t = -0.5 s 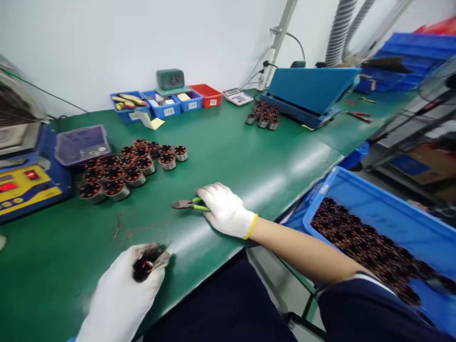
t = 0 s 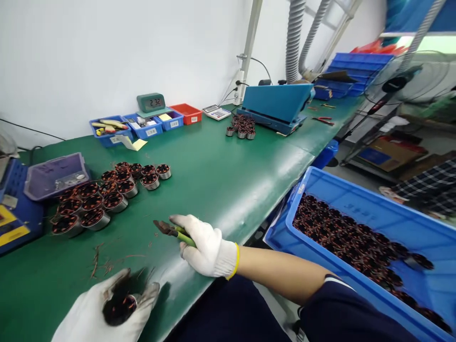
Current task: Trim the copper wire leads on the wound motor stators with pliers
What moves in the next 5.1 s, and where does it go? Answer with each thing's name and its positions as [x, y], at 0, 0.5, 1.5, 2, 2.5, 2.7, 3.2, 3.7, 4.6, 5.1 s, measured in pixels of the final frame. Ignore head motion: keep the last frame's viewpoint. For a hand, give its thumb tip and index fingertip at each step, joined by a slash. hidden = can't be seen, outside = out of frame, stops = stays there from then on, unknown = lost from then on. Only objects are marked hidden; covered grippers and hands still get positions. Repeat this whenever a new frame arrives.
green-handled cutting pliers: [178, 233] [190, 220] hidden hidden hidden [184, 269] [188, 247] [184, 275] [182, 271] [177, 273]
copper-wound motor stator: [126, 303] [128, 304] [138, 290] [139, 289] [140, 289] [140, 290] [119, 310] [133, 291] [126, 291] [127, 289]
right hand: [178, 248]/[166, 217] [181, 239]/[171, 216] unknown

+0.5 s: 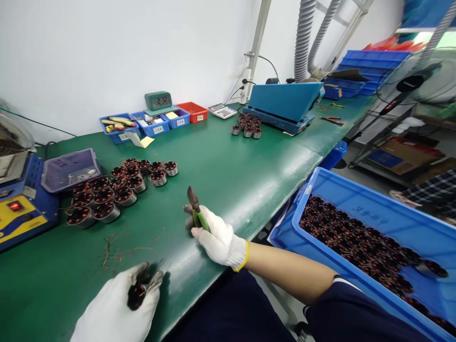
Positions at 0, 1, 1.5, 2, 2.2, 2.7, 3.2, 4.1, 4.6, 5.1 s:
green-handled cutting pliers: [199, 216] hidden hidden hidden [196, 261] [199, 240] [196, 265] [194, 262] [190, 263] [190, 263]
copper-wound motor stator: [139, 293] [149, 280] [150, 279] [150, 279] [150, 280] [132, 297] [144, 280] [138, 279] stops
left hand: [148, 274]/[143, 272] [155, 273]/[152, 265] [155, 272]/[152, 266] [153, 273]/[153, 265] [153, 274]/[153, 266] [154, 273]/[135, 258] [157, 272]/[155, 267] [145, 272]/[153, 270] [145, 270]/[154, 268] [148, 264]/[153, 269]

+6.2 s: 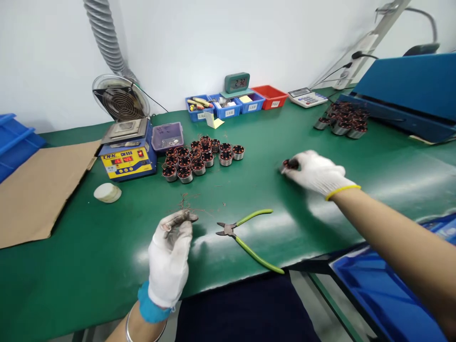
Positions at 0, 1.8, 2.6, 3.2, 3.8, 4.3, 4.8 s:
copper-wound motor stator: [291, 166] [298, 130] hidden hidden hidden hidden hidden
copper-wound motor stator: hidden hidden [211, 211] [218, 212] [225, 190] [209, 236] [210, 241]
right hand: [281, 171]/[290, 171] [293, 138]/[297, 134] unknown

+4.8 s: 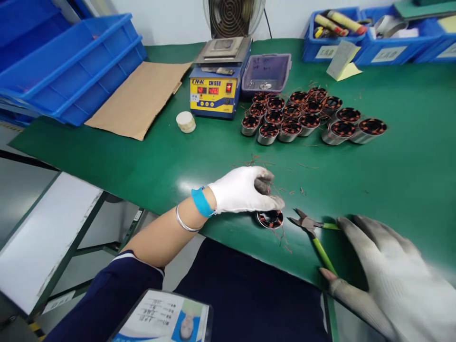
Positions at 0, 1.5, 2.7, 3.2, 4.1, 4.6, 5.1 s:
green-handled cutting pliers: [321, 235] [337, 228] hidden [335, 243] [333, 228] [317, 232] [317, 232]
copper-wound motor stator: [270, 218] [271, 214] [268, 225] [268, 225] [268, 225] [266, 221] [392, 228]
left hand: [280, 209]/[273, 183] [282, 206]/[287, 176] [288, 210]/[298, 184] [288, 211]/[299, 183] [288, 211]/[297, 182] [278, 164]/[263, 139] [282, 164]/[265, 142]
right hand: [324, 258]/[333, 218] [353, 244]/[348, 229] unknown

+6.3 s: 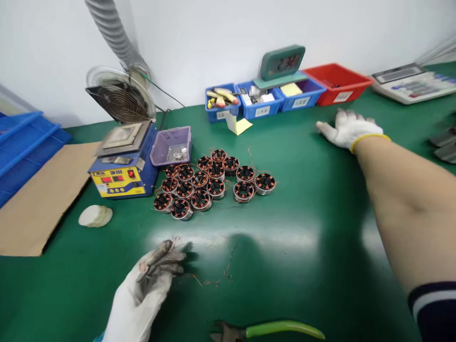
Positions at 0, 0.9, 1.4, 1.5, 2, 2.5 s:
left hand: [168, 263]/[166, 244] [148, 331]/[151, 289] [153, 321]/[156, 285] [162, 320]/[165, 280] [149, 292]/[165, 271] outside/[156, 293]
right hand: [315, 120]/[337, 113] [275, 253]/[266, 208] [306, 145]/[318, 130] [305, 138]/[313, 127] [280, 204]/[281, 173] [354, 192]/[364, 168]

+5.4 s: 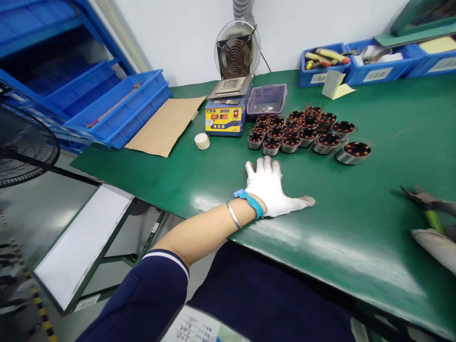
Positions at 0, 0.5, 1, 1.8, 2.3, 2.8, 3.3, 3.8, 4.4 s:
copper-wound motor stator: [353, 153] [353, 153] [353, 153] [305, 203] [307, 218] [308, 217] [304, 214] [303, 212] [301, 207]
left hand: [314, 197]/[274, 160] [291, 241]/[272, 188] [270, 178]/[246, 151] [313, 212]/[309, 166] [316, 225]/[313, 172] [316, 222]/[310, 167] [311, 215]/[310, 165] [313, 219]/[308, 166] [312, 215]/[304, 188]

